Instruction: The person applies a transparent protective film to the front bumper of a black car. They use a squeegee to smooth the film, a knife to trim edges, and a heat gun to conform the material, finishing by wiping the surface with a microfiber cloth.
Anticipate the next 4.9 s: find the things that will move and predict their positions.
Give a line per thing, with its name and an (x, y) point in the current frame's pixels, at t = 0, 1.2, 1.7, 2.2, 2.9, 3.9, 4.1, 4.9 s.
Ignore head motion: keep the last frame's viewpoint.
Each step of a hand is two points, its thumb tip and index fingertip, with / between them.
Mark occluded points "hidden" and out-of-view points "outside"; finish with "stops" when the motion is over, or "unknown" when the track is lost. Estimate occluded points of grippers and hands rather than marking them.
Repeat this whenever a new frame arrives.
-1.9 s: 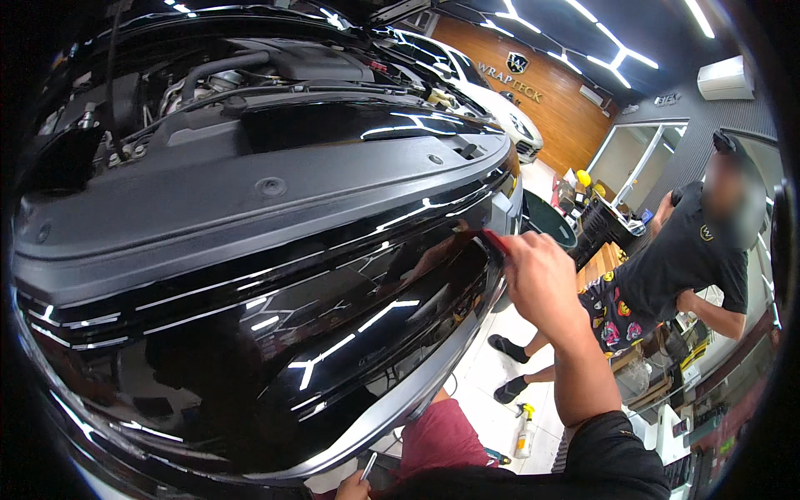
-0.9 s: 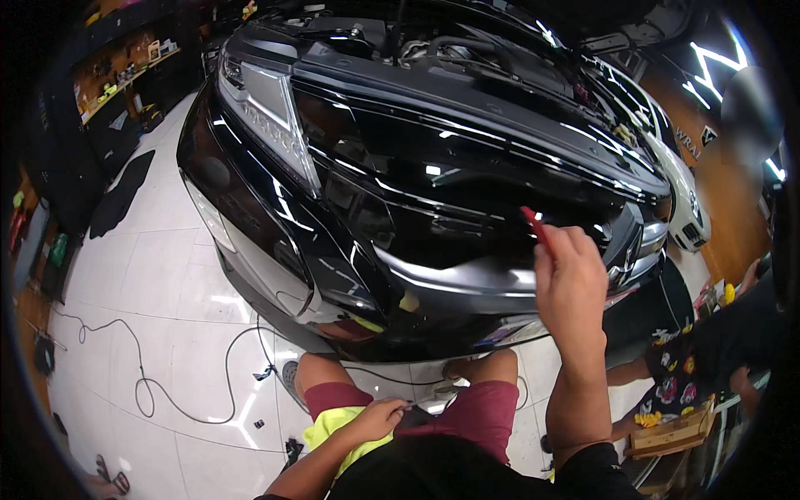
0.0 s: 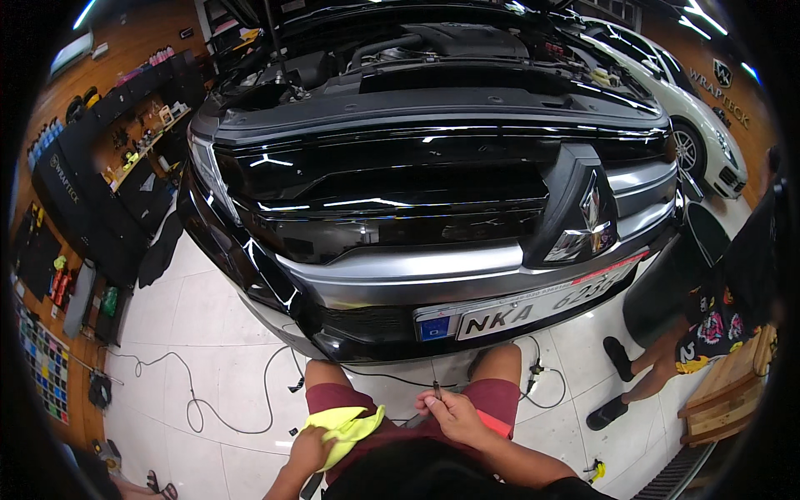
slim silver knife: (438, 390) (471, 396) hidden hidden hidden hidden hidden hidden
yellow microfiber cloth: (344, 429) (275, 248) (272, 392) (292, 422) (296, 397) (436, 429) (465, 459) (288, 354)
blue and black cordless heat gun: hidden hidden hidden (560, 465) outside (613, 488) (594, 479) (629, 338)
left hand: (339, 438)/(327, 425) (265, 247)/(262, 213) (248, 374)/(251, 368) (279, 400)/(279, 398) (302, 370)/(294, 370) (497, 448)/(509, 405) (503, 440)/(520, 418) (185, 295)/(200, 278)
right hand: (426, 399)/(419, 399) (485, 407)/(480, 398) (476, 84)/(475, 85) (637, 317)/(629, 310) outside outside/(638, 479) (674, 475)/(665, 427) (631, 287)/(602, 281)

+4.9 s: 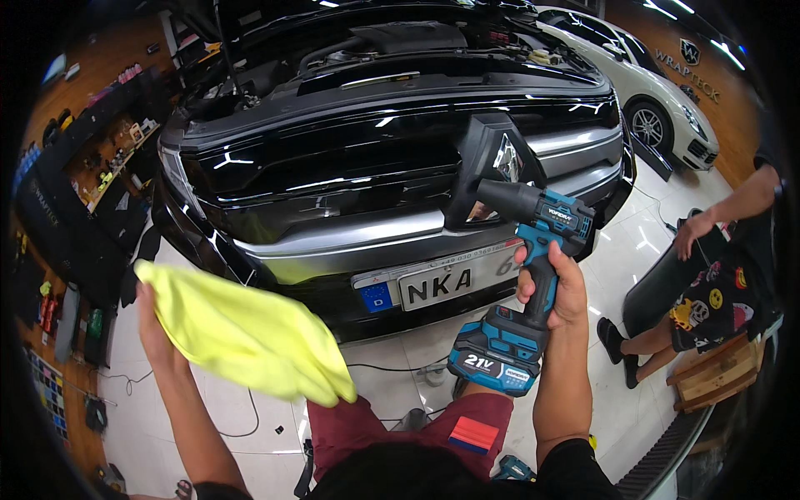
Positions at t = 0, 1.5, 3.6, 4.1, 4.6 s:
yellow microfiber cloth: (248, 335) (295, 200) (322, 411) (300, 409) (300, 409)
blue and black cordless heat gun: (535, 278) (455, 276) (358, 319) (370, 376) (367, 415)
left hand: (156, 284)/(168, 269) (354, 199)/(361, 182) (337, 448)/(338, 438) (250, 375)/(270, 337) (333, 417)/(354, 409)
right hand: (558, 241)/(529, 240) (497, 236)/(477, 238) (363, 343)/(348, 280) (358, 421)/(346, 351) (345, 447)/(333, 414)

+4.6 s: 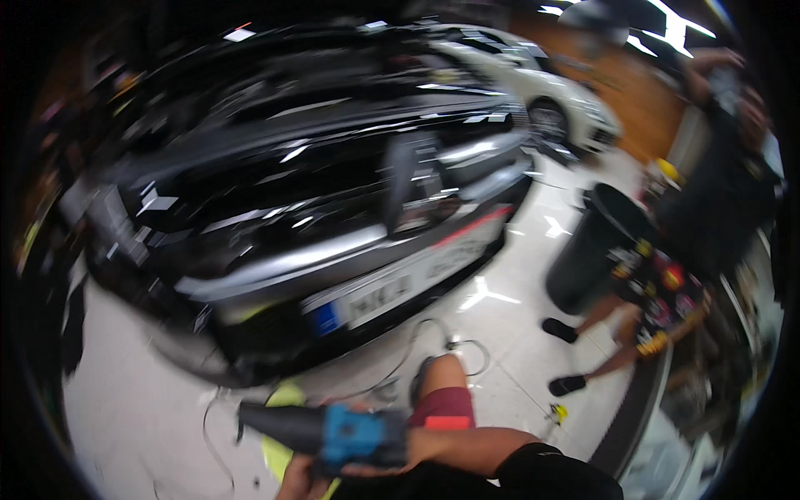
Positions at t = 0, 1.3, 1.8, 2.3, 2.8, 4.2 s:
yellow microfiber cloth: (282, 431) (282, 431) (282, 431) (282, 431) (250, 458) (174, 135)
blue and black cordless heat gun: (344, 437) (359, 353) (297, 325) (311, 350) (462, 381) (444, 348)
left hand: (311, 450)/(326, 437) (194, 349)/(203, 327) (121, 244)/(130, 230) (165, 318)/(162, 300) (219, 438)/(207, 429) (442, 431)/(451, 405)
right hand: (342, 470)/(318, 441) (360, 354)/(353, 327) (283, 334)/(280, 294) (310, 366)/(298, 334) (465, 392)/(452, 365) (530, 304)/(462, 291)

